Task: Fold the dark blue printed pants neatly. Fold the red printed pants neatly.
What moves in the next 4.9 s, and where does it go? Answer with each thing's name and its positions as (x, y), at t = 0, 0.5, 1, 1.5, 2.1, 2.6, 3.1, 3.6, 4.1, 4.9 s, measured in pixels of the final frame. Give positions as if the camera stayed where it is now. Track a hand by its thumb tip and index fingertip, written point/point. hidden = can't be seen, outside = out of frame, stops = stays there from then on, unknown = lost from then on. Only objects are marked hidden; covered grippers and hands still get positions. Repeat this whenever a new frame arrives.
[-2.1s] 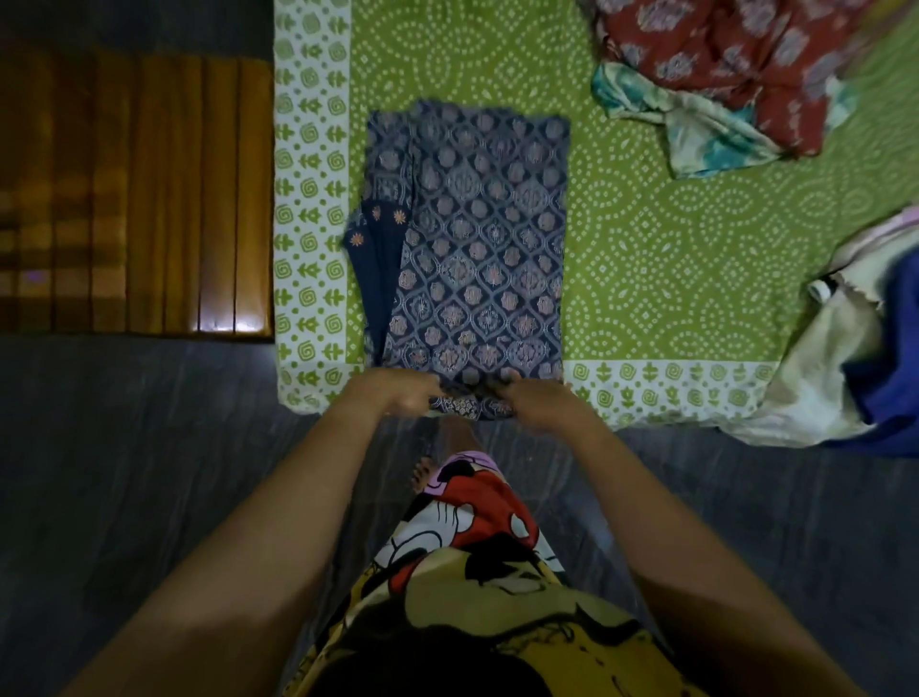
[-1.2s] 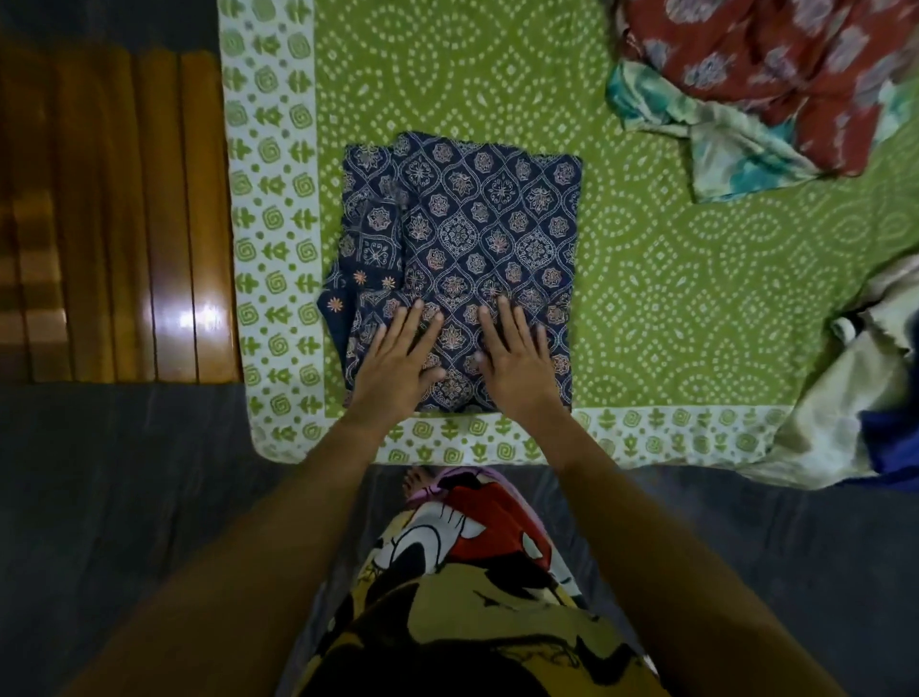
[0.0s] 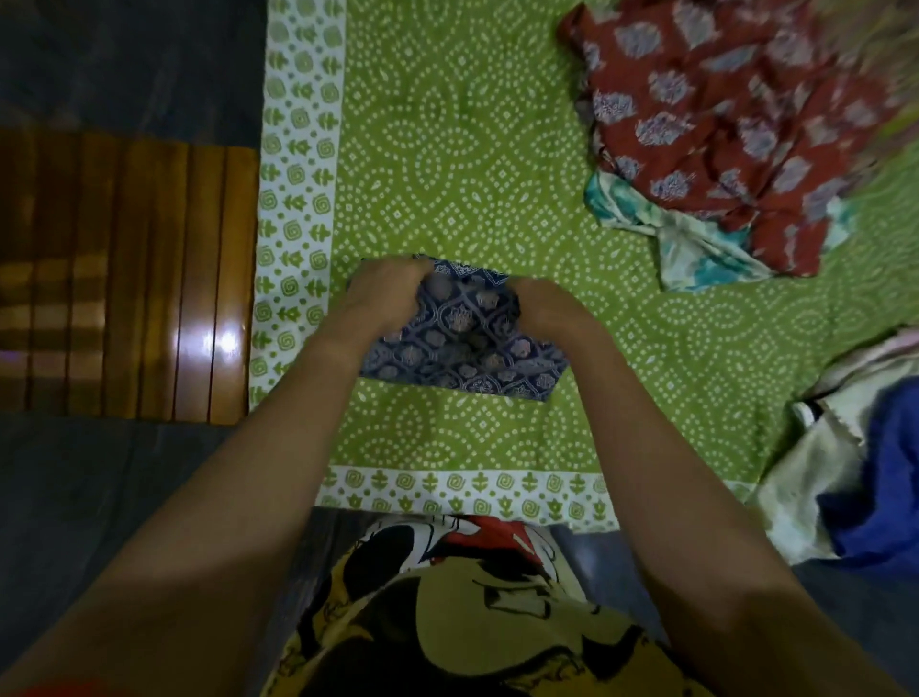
dark blue printed pants: (459, 331) (454, 308) (449, 309) (458, 377) (460, 325) (448, 315) (442, 335) (302, 381) (198, 338) (184, 298)
left hand: (405, 289)/(429, 259) (432, 349)/(435, 293) (460, 330)/(445, 318) (462, 384)/(469, 366) (448, 370)/(448, 365) (457, 339)/(446, 359) (432, 324)/(404, 334) (260, 389)/(267, 385) (109, 347)/(86, 321) (195, 295)/(225, 294)
right hand: (524, 312)/(514, 286) (490, 332)/(493, 285) (482, 342)/(495, 315) (573, 380)/(527, 372) (517, 338)/(508, 351) (456, 298)/(468, 244) (417, 291)/(449, 277) (272, 359)/(299, 355) (149, 350)/(220, 315) (268, 287)/(271, 302)

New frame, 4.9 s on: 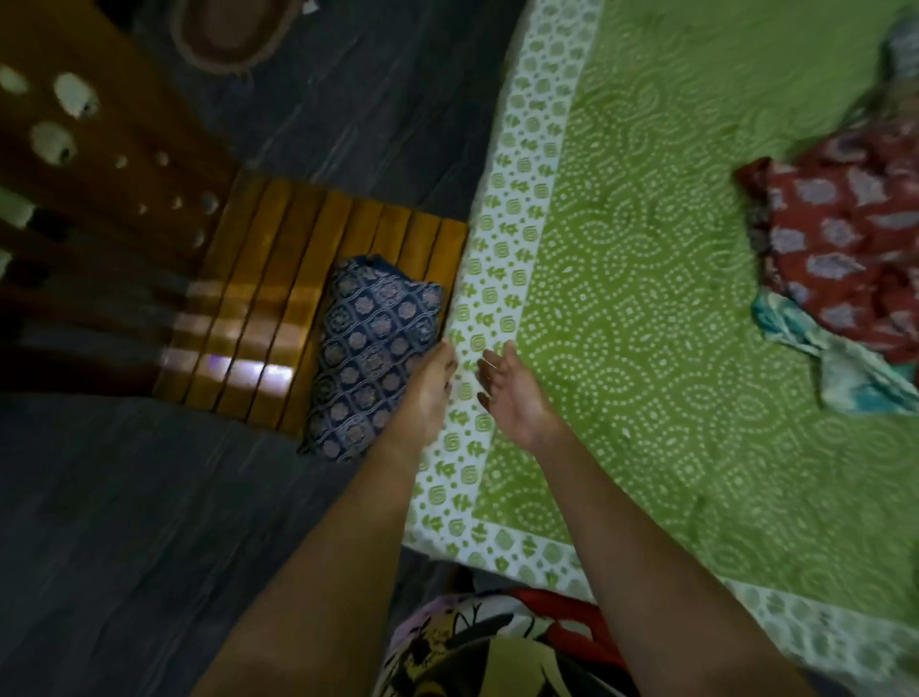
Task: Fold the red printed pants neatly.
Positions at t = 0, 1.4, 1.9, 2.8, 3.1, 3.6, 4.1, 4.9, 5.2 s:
red printed pants: (847, 237) (758, 269) (782, 261) (862, 216) outside (828, 178) (895, 99) (761, 267) (765, 273)
left hand: (451, 338)/(453, 340) outside/(897, 315) outside outside unknown
right hand: (505, 343)/(481, 354) outside outside outside unknown

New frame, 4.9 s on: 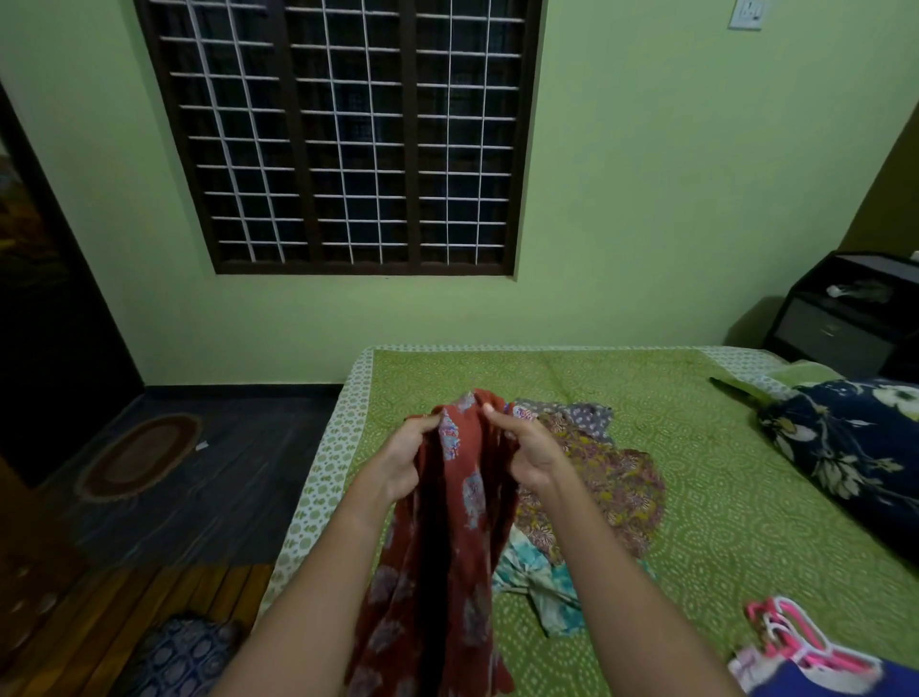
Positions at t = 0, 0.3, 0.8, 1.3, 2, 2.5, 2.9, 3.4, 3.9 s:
red printed pants: (448, 539) (465, 540) (438, 560) (419, 584) (432, 533) (448, 511) (431, 516) (396, 515) (451, 492)
left hand: (446, 416)/(472, 429) (449, 421)/(473, 433) (429, 438)/(453, 439) (375, 419)/(376, 439) (278, 408)/(272, 425) (330, 387)/(329, 394) (433, 412)/(440, 377) (415, 375)/(422, 369) (382, 403)/(370, 380)
right hand: (475, 417)/(464, 423) (455, 447)/(443, 443) (473, 425)/(458, 433) (505, 437)/(514, 439) (582, 390)/(586, 393) (587, 381)/(591, 390) (428, 385)/(430, 382) (435, 449)/(468, 444) (506, 357)/(514, 354)

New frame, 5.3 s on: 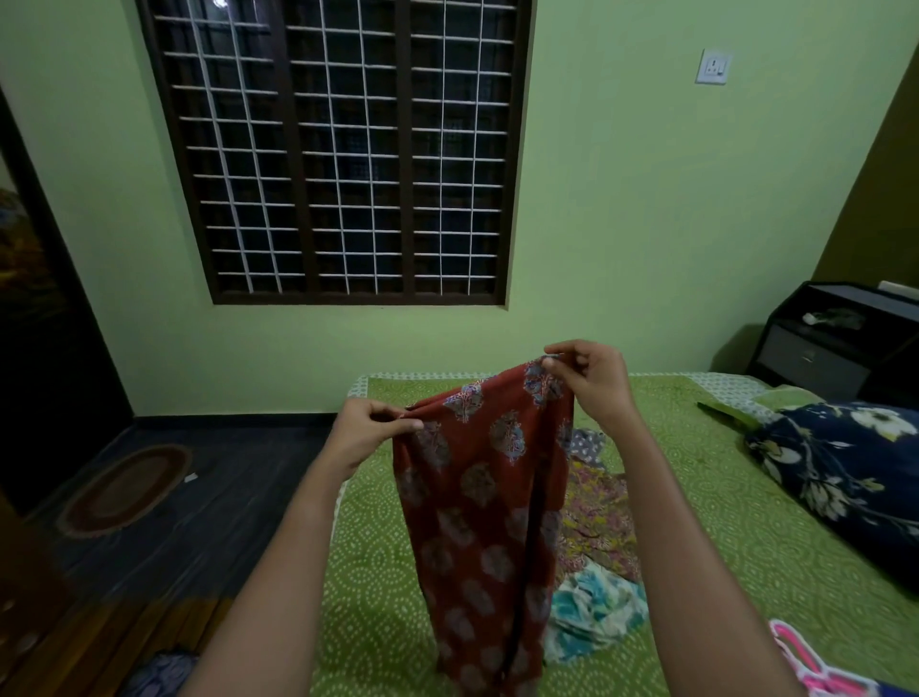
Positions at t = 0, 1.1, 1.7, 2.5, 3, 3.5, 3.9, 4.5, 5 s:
red printed pants: (485, 517) (505, 509) (503, 522) (495, 516) (490, 518) (461, 497) (450, 486) (432, 499) (419, 393)
left hand: (419, 426)/(412, 422) (424, 430)/(424, 430) (429, 417)/(426, 403) (465, 458)/(470, 447) (431, 438)/(417, 433) (411, 375)/(409, 371) (380, 352)/(382, 346) (363, 348)/(365, 342) (355, 331)/(354, 325)
right hand: (542, 362)/(543, 351) (532, 339)/(534, 318) (528, 339)/(530, 324) (517, 353)/(515, 332) (556, 347)/(561, 332) (567, 346)/(575, 353) (556, 337)/(559, 348) (495, 338)/(491, 347) (487, 331)/(483, 336)

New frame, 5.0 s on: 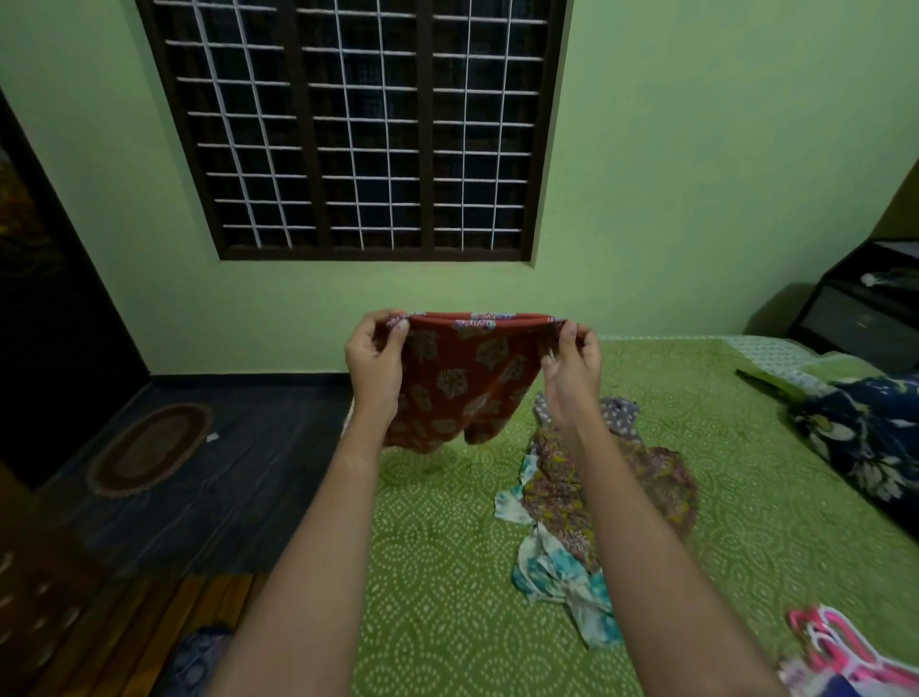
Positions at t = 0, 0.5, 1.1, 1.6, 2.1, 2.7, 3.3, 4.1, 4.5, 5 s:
red printed pants: (459, 377) (445, 553) outside outside outside outside outside outside outside outside
left hand: (403, 324)/(403, 317) (388, 609)/(392, 608) outside outside outside (354, 667)/(350, 658) (352, 638)/(341, 624) outside/(455, 657) outside outside
right hand: (563, 324)/(560, 331) (541, 590)/(544, 604) outside outside (428, 692)/outside (388, 634)/(384, 636) (364, 611)/(352, 629) (466, 639)/(449, 662) outside outside

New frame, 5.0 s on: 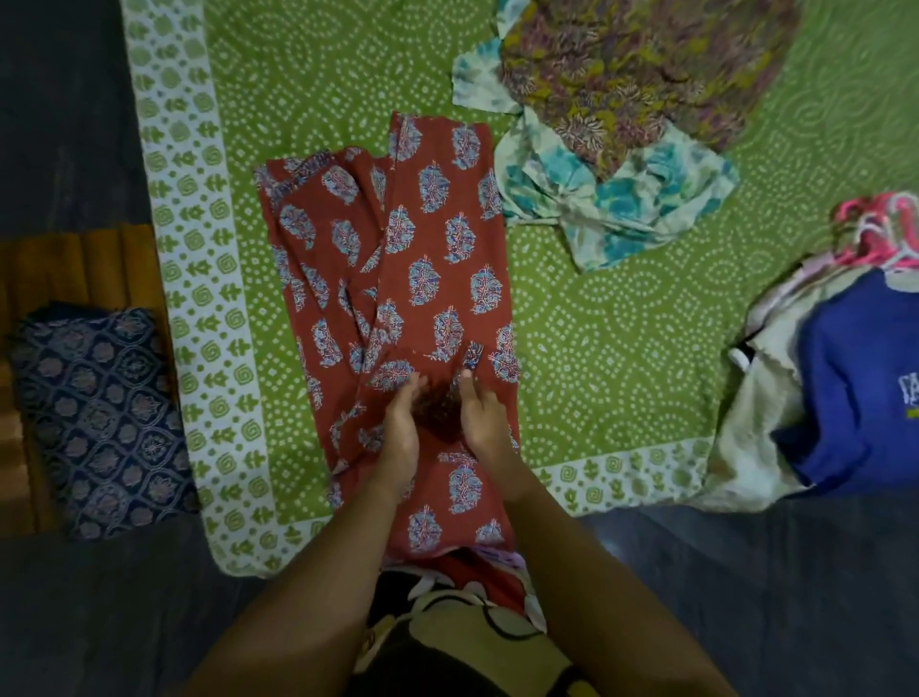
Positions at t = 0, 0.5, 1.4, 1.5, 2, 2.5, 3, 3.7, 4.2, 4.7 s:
red printed pants: (405, 338) (411, 341) (415, 339) (412, 338) (407, 340) (401, 342) (405, 337) (404, 337) (414, 366) (415, 385)
left hand: (413, 377)/(431, 376) (351, 315)/(369, 314) (294, 228)/(294, 236) (278, 230)/(271, 229) (391, 300)/(398, 269) (429, 381)/(445, 354) (434, 408)/(434, 376) (392, 528)/(375, 497) (397, 532)/(370, 520) (379, 585)/(383, 577)
right hand: (465, 371)/(460, 386) (411, 284)/(384, 312) (360, 222)/(347, 240) (365, 224)/(352, 242) (436, 247)/(406, 261) (487, 358)/(498, 349) (466, 396)/(461, 362) (495, 504)/(518, 472) (487, 522)/(490, 505) (510, 547)/(509, 540)

